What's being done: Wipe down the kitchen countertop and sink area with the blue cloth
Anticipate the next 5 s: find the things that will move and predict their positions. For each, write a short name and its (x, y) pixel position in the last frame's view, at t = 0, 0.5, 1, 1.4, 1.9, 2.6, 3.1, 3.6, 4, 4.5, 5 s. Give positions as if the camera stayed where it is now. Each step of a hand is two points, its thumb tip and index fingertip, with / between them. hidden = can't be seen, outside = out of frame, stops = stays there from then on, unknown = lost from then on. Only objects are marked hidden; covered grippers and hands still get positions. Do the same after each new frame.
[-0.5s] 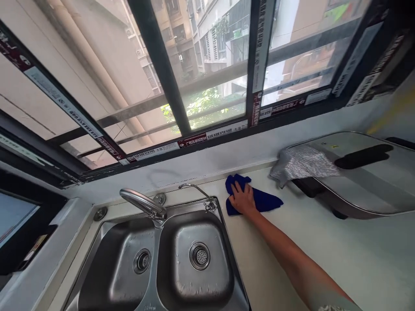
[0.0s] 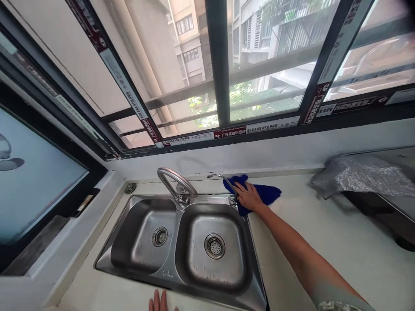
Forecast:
blue cloth: (251, 194) (281, 234) outside outside outside (175, 304) outside (335, 295) (311, 227) (264, 193) (263, 214)
right hand: (240, 197)/(233, 187) (258, 235)/(254, 220) outside/(258, 296) outside/(223, 306) outside/(165, 294) (168, 307)/(167, 286) outside (334, 303)/(317, 274) (296, 226)/(299, 212) (252, 194)/(251, 184) (256, 218)/(252, 203)

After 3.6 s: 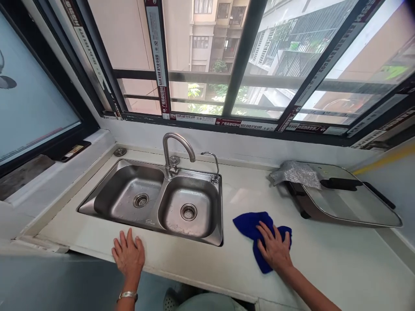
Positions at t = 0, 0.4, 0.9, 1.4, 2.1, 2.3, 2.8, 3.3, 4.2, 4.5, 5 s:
blue cloth: (263, 237) (260, 201) (237, 177) (233, 189) (238, 254) (257, 276) (243, 275) (228, 241) (229, 185) (228, 182) (228, 202)
right hand: (261, 241)/(256, 226) (252, 199)/(256, 192) (228, 176)/(230, 169) (227, 192)/(227, 182) (235, 258)/(226, 240) (256, 282)/(244, 262) (242, 280)/(229, 258) (225, 247)/(217, 237) (222, 185)/(219, 181) (221, 182)/(219, 178) (220, 203)/(217, 199)

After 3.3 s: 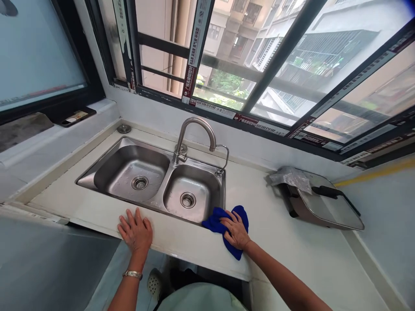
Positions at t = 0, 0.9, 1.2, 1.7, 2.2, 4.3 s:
blue cloth: (230, 228) (232, 179) (231, 176) (231, 194) (231, 234) (241, 195)
right hand: (227, 233)/(219, 224) (226, 178)/(223, 175) (225, 175)/(222, 171) (223, 194)/(220, 190) (230, 242)/(222, 230) (232, 197)/(233, 186)

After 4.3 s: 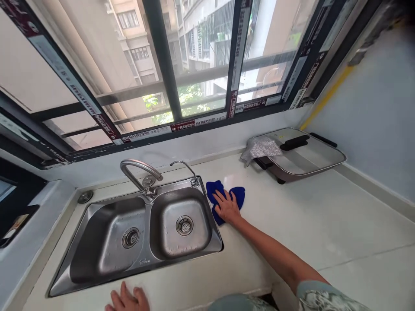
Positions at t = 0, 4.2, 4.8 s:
blue cloth: (224, 199) (368, 210) (330, 200)
right hand: (218, 205)/(213, 194) (345, 196)/(362, 196) (309, 190)/(320, 185)

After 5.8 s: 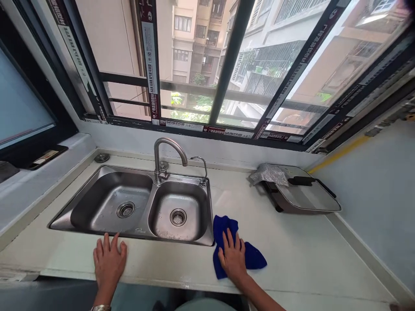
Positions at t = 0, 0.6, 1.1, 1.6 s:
blue cloth: (233, 248) (228, 229) (223, 192) (219, 178)
right hand: (223, 249)/(224, 234) (217, 228)/(220, 215) (214, 190)/(216, 183) (212, 176)/(212, 171)

